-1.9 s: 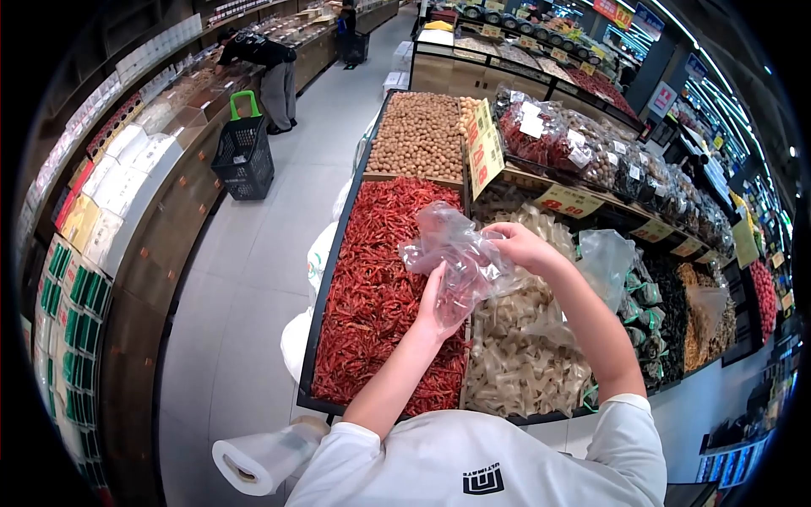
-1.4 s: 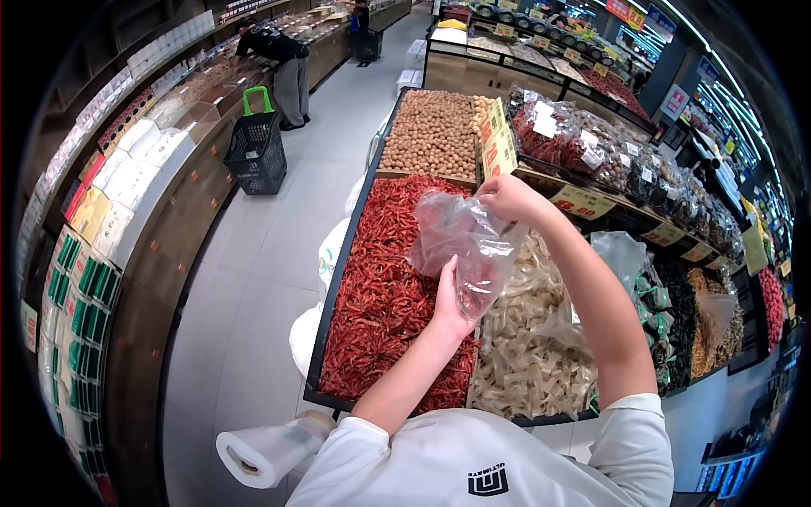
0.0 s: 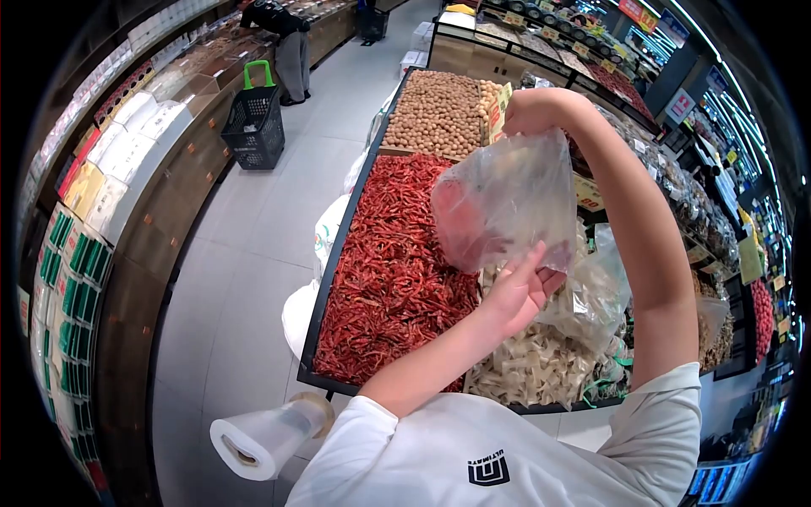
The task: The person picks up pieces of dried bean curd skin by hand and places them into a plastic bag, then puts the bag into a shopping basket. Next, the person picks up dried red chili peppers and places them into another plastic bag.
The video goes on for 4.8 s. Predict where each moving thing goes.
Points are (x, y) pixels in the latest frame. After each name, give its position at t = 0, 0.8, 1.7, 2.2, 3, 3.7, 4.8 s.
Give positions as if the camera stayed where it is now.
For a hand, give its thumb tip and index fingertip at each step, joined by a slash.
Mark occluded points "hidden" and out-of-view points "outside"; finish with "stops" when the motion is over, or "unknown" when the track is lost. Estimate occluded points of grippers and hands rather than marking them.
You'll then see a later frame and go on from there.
clear plastic bag: (504, 203) (521, 181) (530, 238) (489, 291) (436, 316) (435, 391) (419, 321)
handful of dried red chilies: (459, 212) (452, 190) hidden hidden hidden hidden hidden
left hand: (536, 242)/(549, 236) (545, 250)/(558, 237) (506, 296)/(527, 284) (476, 344)/(477, 332) (397, 371)/(405, 364) (373, 374)/(351, 358) (382, 361)/(379, 363)
right hand: (513, 133)/(518, 136) (514, 104)/(521, 109) (617, 287)/(603, 285) (543, 378)/(539, 350) (514, 330)/(487, 325) (497, 396)/(483, 391) (471, 286)/(489, 261)

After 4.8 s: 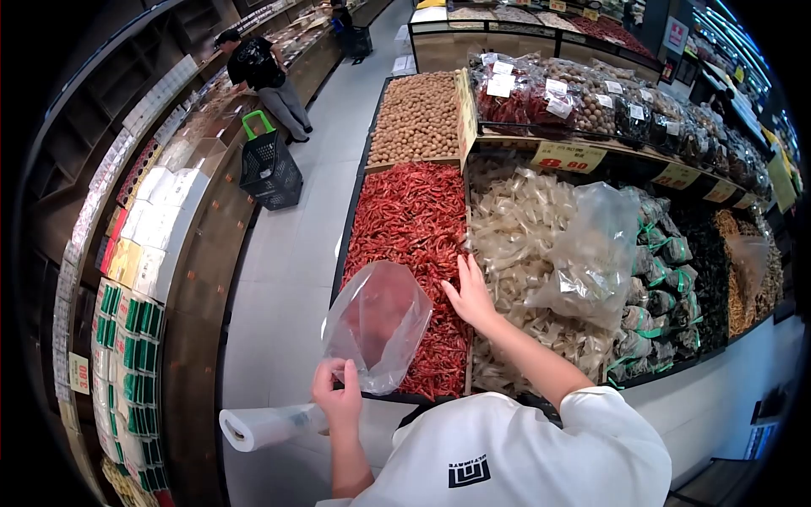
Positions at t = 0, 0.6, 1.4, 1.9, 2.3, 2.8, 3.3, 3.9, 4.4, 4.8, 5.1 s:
clear plastic bag: (378, 326) (374, 301) (378, 327) (379, 329) (375, 321) (370, 313) (371, 312) (368, 315) (371, 318) (369, 327) (376, 335)
left hand: (347, 363)/(345, 365) (353, 337)/(349, 340) (351, 367)/(347, 370) (351, 368)/(347, 371) (350, 358)/(346, 361) (347, 351)/(344, 354) (350, 348)/(346, 351) (350, 350)/(346, 354) (353, 354)/(349, 356) (348, 360)/(346, 362) (351, 364)/(349, 366)
right hand: (445, 283)/(462, 256) (413, 246)/(430, 220) (470, 272)/(473, 263) (477, 265)/(477, 267) (474, 264)/(474, 268) (460, 271)/(461, 263) (477, 282)/(470, 267) (474, 282)/(470, 276) (451, 292)/(457, 279) (427, 322)/(429, 293) (478, 346)/(483, 322)

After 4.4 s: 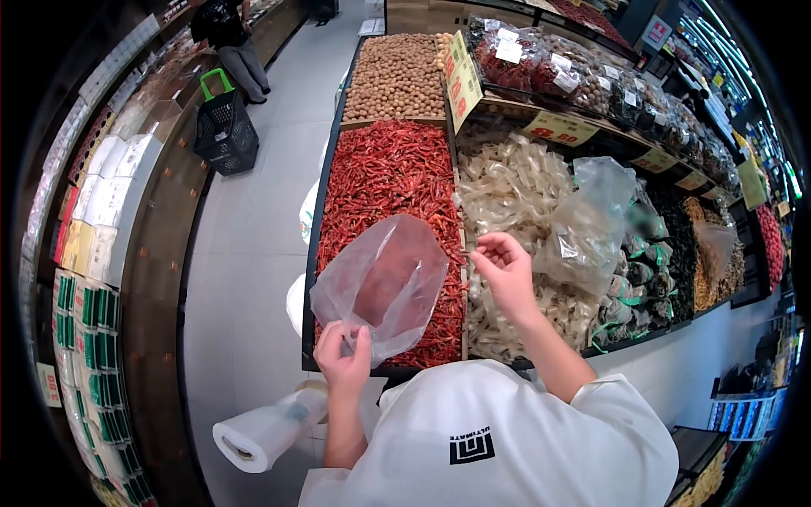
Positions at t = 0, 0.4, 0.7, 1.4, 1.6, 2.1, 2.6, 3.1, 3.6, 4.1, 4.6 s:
clear plastic bag: (380, 286) (383, 298) (388, 306) (397, 303) (395, 300) (394, 299) (390, 301) (388, 304) (393, 316) (393, 308) (389, 306)
dried red chili pepper: hidden hidden hidden hidden hidden hidden (452, 294) (460, 308) (459, 265) hidden hidden
right hand: (471, 255)/(476, 241) (459, 289)/(463, 256) (484, 312)/(489, 288) (465, 311)/(469, 295) (465, 307)/(468, 292) (449, 303)/(448, 293) (459, 300)/(459, 291) (477, 311)/(470, 301) (466, 276)/(463, 263) (470, 287)/(470, 288) (474, 291)/(478, 285)

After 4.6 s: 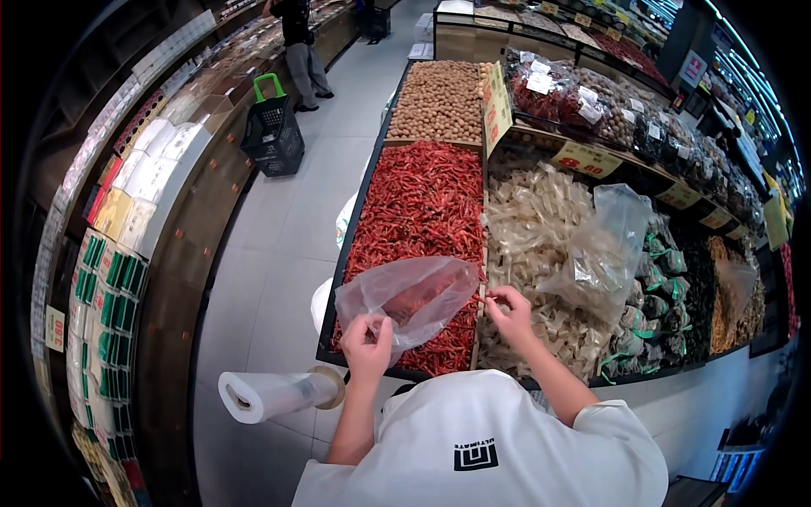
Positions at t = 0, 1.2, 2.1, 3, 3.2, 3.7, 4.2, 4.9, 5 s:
dried red chili pepper: hidden (470, 244) (504, 287) hidden hidden hidden hidden hidden hidden
pinch of dried red chilies: hidden hidden hidden hidden hidden (447, 233) (469, 272) (413, 300) hidden
right hand: (488, 301)/(492, 297) (473, 258)/(470, 241) (511, 295)/(512, 288) (453, 252)/(462, 225) (447, 254)/(453, 235) (453, 242)/(451, 230) (476, 277)/(476, 259) (424, 303)/(421, 290) (451, 287)/(449, 281)

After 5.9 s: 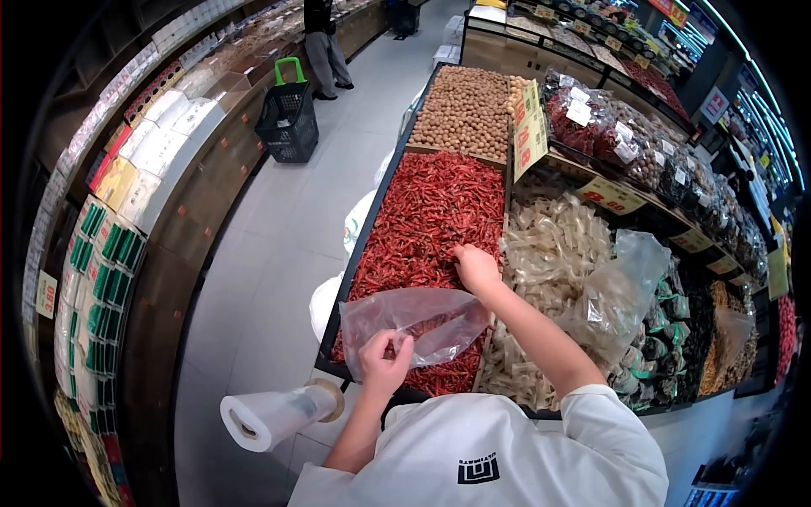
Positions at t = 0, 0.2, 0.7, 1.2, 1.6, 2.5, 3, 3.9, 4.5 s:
pinch of dried red chilies: (455, 257) (462, 261) (499, 316) (435, 331) hidden hidden hidden hidden hidden
pinch of dried red chilies: hidden hidden hidden hidden hidden (471, 233) (528, 263) (438, 336) hidden
left hand: (409, 338)/(402, 341) (410, 337)/(403, 340) (411, 338)/(404, 340) (414, 342)/(407, 345) (414, 338)/(407, 339) (416, 334)/(408, 335) (416, 341)/(408, 344) (423, 347)/(414, 347) (424, 343)/(413, 343)
right hand: (461, 263)/(461, 258) (466, 263)/(465, 255) (503, 318)/(504, 312) (451, 338)/(445, 322) (472, 242)/(472, 221) (474, 236)/(473, 227) (528, 261)/(522, 255) (457, 328)/(447, 315) (452, 230)/(462, 219)

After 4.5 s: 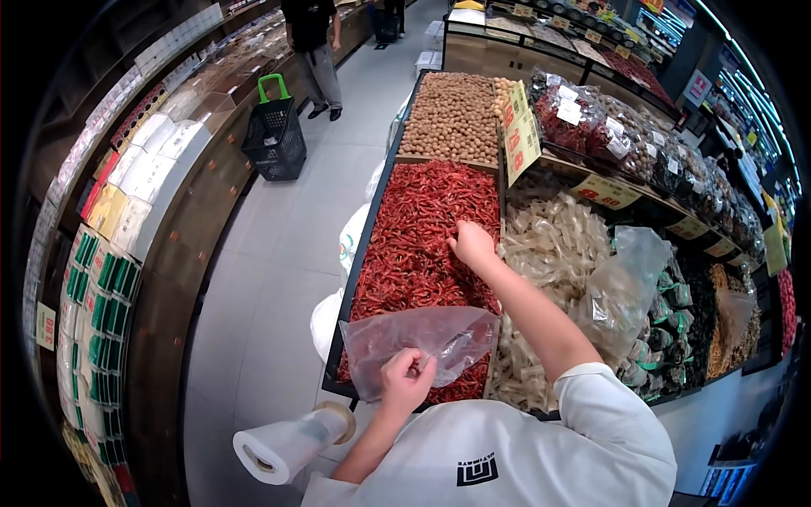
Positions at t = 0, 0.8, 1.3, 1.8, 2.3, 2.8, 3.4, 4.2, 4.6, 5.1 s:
clear plastic bag: (417, 343) (414, 348) (414, 349) (413, 347) (414, 345) (413, 344) (418, 339) (415, 345) (411, 347) (404, 355)
pinch of dried red chilies: hidden (473, 250) (505, 328) (438, 361) hidden hidden hidden hidden hidden hidden
dried red chili pepper: hidden hidden hidden hidden hidden hidden (471, 253) (503, 266) (487, 353) hidden
left hand: (432, 359)/(422, 360) (430, 362)/(421, 364) (436, 366)/(426, 366) (433, 367)/(427, 368) (434, 363)/(426, 363) (435, 362)/(427, 362) (441, 362)/(431, 361) (438, 366)/(430, 365) (442, 367)/(434, 366) (442, 379)/(436, 377)
right hand: (450, 241)/(459, 229) (472, 250)/(477, 246) (511, 327)/(508, 324) (438, 365)/(433, 352) (497, 293)/(499, 284) (475, 262)/(475, 253) (475, 262)/(472, 252) (508, 270)/(509, 267) (491, 359)/(488, 355) (440, 340)/(439, 332)

